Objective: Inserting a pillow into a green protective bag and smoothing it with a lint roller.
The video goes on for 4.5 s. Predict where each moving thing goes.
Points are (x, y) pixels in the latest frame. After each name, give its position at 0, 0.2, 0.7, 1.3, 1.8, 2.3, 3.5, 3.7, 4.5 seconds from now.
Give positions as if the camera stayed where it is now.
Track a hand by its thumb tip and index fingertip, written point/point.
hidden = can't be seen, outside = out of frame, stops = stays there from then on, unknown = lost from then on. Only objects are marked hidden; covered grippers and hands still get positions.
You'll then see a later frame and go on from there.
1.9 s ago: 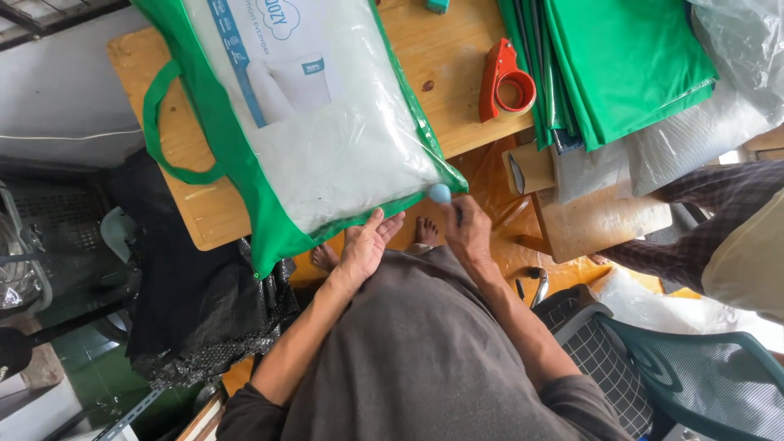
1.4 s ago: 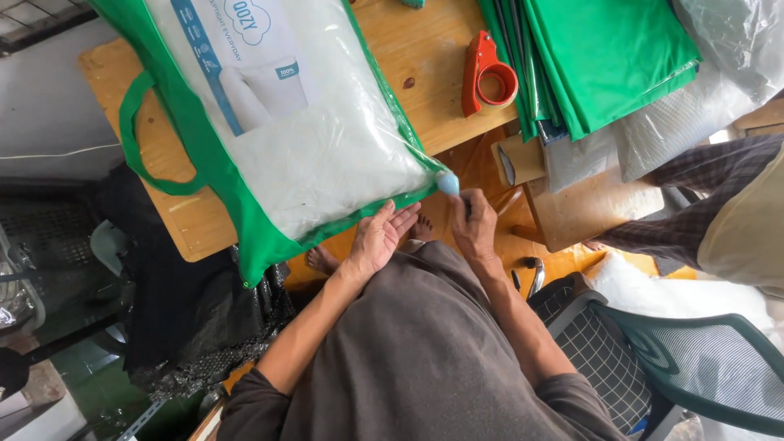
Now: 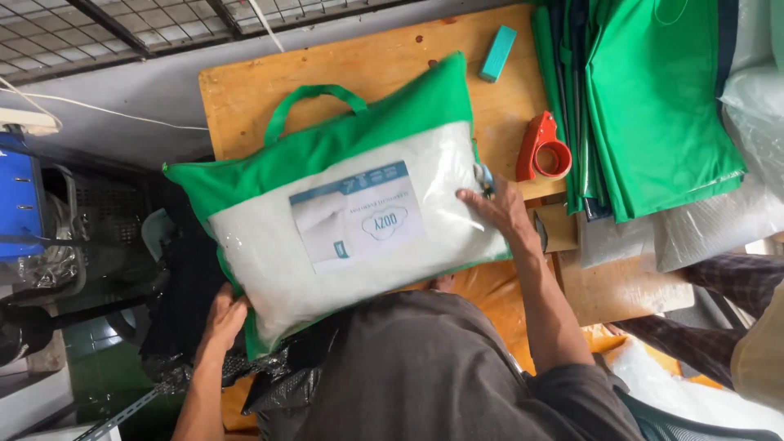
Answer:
pillow in green bag: (343, 211) (359, 215) (395, 175) (378, 122) (382, 130) (371, 132) (375, 136) (377, 131) (378, 139)
light blue plastic spoon: (486, 181) (502, 235) (472, 298) (395, 249) (340, 255) (297, 280) (359, 257) (347, 264) (396, 262)
left hand: (250, 294)/(247, 290) (249, 272)/(251, 259) (259, 105)/(247, 98) (307, 192)/(286, 188) (301, 261)/(299, 268) (290, 271)/(292, 276) (312, 265)/(315, 264) (327, 257)/(329, 255) (350, 255)/(358, 251)
right hand: (455, 193)/(482, 187) (463, 253)/(491, 254) (462, 271)/(464, 285) (374, 220)/(378, 237) (345, 261)/(335, 238) (302, 281)/(302, 274) (363, 264)/(367, 257) (355, 270)/(358, 262) (399, 268)/(404, 264)

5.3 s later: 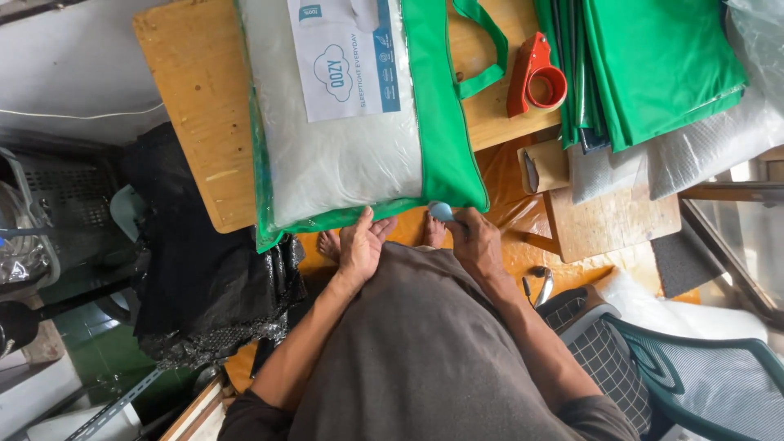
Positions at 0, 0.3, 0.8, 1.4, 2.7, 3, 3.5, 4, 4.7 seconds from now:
pillow in green bag: (355, 86) (354, 84) (356, 83) (352, 89) (375, 68) (361, 81) (343, 65) (340, 92) (357, 106)
light blue plastic spoon: (446, 214) (437, 207) (501, 204) (504, 211) (498, 208) (507, 187) (464, 159) (472, 128) (475, 149)
left hand: (371, 208)/(376, 206) (404, 205)/(403, 198) (436, 200)/(439, 199) (467, 205)/(469, 204) (468, 206)/(480, 207) (424, 203)/(433, 211) (264, 207)/(260, 208) (274, 222)/(247, 196) (279, 200)/(285, 185)
right hand: (447, 221)/(455, 220) (443, 214)/(445, 210) (500, 213)/(505, 212) (508, 218)/(511, 224) (501, 216)/(508, 218) (512, 198)/(514, 203) (450, 164)/(465, 168) (474, 132)/(474, 150) (455, 156)/(459, 169)

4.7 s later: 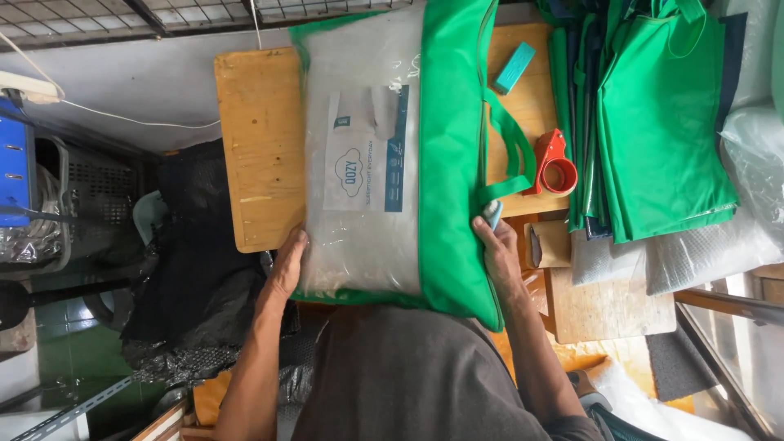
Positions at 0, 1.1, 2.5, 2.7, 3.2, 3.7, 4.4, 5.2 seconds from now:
pillow in green bag: (394, 159) (336, 167) (341, 140) (339, 123) (353, 97) (361, 98) (339, 90) (337, 97)
light blue plastic spoon: (492, 214) (454, 247) (471, 195) (473, 155) (522, 102) (524, 105) stops
teal rectangular lint brush: (514, 67) (514, 67) (514, 67) (514, 67) (514, 67) (515, 60) outside outside
left hand: (308, 227)/(314, 215) (240, 245)/(282, 210) (337, 205)/(300, 151) (346, 178)/(304, 127) (352, 158)/(310, 109) (355, 150)/(312, 108) (375, 140)/(339, 86) (372, 142)/(333, 88)
right hand: (473, 216)/(476, 229) (420, 256)/(467, 235) (456, 189)/(487, 176) (455, 150)/(486, 139) (524, 109)/(536, 95) (520, 82)/(522, 69) (360, 15)/outside (507, 7)/(518, 7)

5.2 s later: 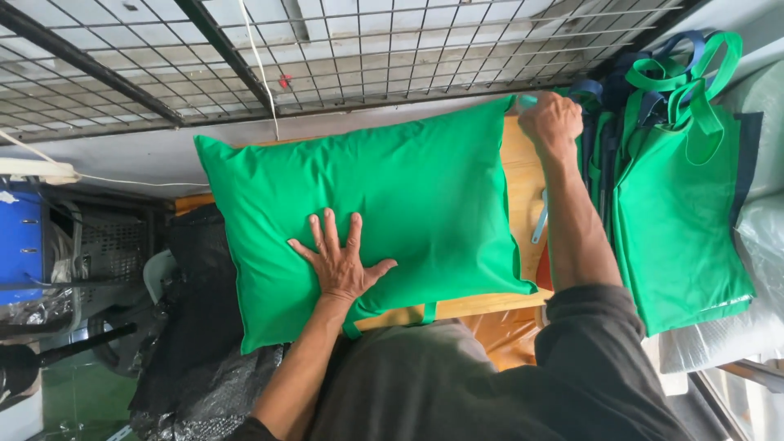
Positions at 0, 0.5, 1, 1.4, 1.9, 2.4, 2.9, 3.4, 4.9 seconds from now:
pillow in green bag: (361, 220) (364, 215) (358, 222) (361, 227) (381, 212) (367, 211) (380, 204) (362, 210) (378, 212)
teal rectangular lint brush: (527, 104) (341, 156) (481, 114) (505, 120) (368, 156) (494, 152) (359, 182) (497, 177) (502, 192)
left hand: (395, 264)/(358, 214) (396, 261)/(358, 213) (398, 255)/(360, 205) (399, 255)/(359, 204) (374, 222)/(334, 160) (380, 214)/(336, 155) (350, 211)/(319, 157) (367, 205)/(327, 156) (365, 209)/(336, 161)
right hand: (528, 114)/(538, 112) (355, 187)/(337, 159) (480, 131)/(484, 111) (500, 131)/(510, 128) (369, 191)/(365, 158) (496, 168)/(503, 153) (367, 214)/(354, 185) (494, 189)/(503, 176) (485, 209)/(511, 183)

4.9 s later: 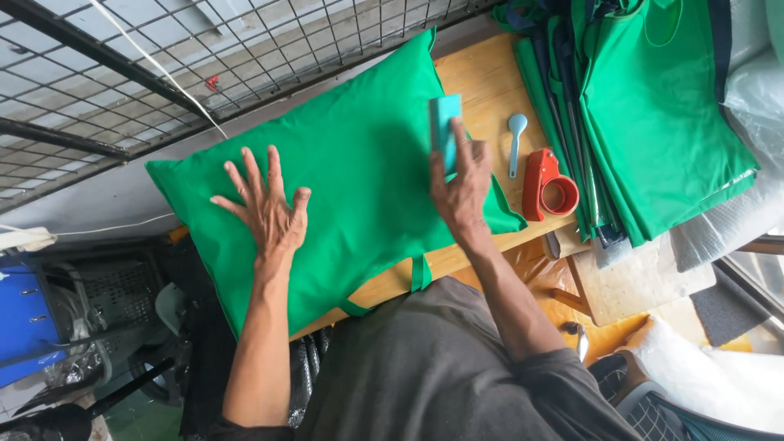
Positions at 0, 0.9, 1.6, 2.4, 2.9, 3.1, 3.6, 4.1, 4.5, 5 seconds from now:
teal rectangular lint brush: (446, 132) (457, 144) (335, 225) (462, 152) (341, 241) (354, 235) (466, 172) (403, 212) (426, 216) (437, 197)
left hand: (311, 191)/(271, 150) (321, 203)/(268, 176) (308, 216)/(266, 178) (325, 205)/(269, 178) (294, 205)/(270, 177) (302, 207)/(269, 180) (311, 206)/(269, 179) stops
right hand: (437, 156)/(454, 121) (458, 158)/(464, 139) (348, 251)/(320, 229) (462, 169)/(466, 144) (352, 268)/(337, 245) (369, 257)/(345, 237) (461, 190)/(472, 162) (397, 237)/(419, 196) (425, 238)/(425, 199) (434, 220)/(435, 186)

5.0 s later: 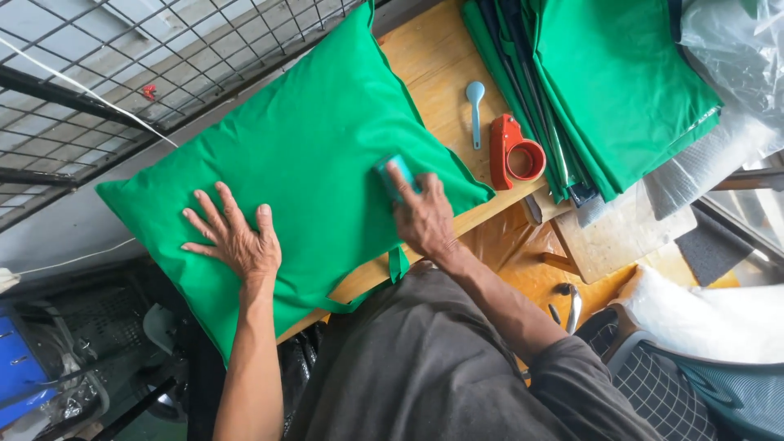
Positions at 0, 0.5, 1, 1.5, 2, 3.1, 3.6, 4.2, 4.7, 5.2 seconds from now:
pillow in green bag: (292, 181) (282, 180) (292, 182) (295, 179) (300, 172) (297, 169) (296, 174) (292, 178) (291, 191) (281, 200)
teal rectangular lint brush: (397, 179) (459, 152) (388, 220) (342, 255) (357, 226) (464, 186) (464, 203) (371, 240) (440, 196) (290, 192)
left hand: (265, 207)/(220, 185) (267, 210)/(219, 187) (327, 270)/(274, 206) (327, 270)/(273, 206) (353, 233)/(288, 173) (350, 237)/(293, 180) (348, 237)/(290, 179) (346, 236)/(290, 180) (342, 227)/(291, 182) (322, 183)/(302, 188)
right hand: (398, 203)/(392, 167) (457, 173)/(466, 135) (391, 240)/(395, 206) (349, 266)/(357, 246) (358, 243)/(368, 210) (450, 204)/(470, 169) (449, 222)/(478, 191) (379, 255)/(361, 237) (424, 217)/(468, 178) (335, 233)/(324, 201)

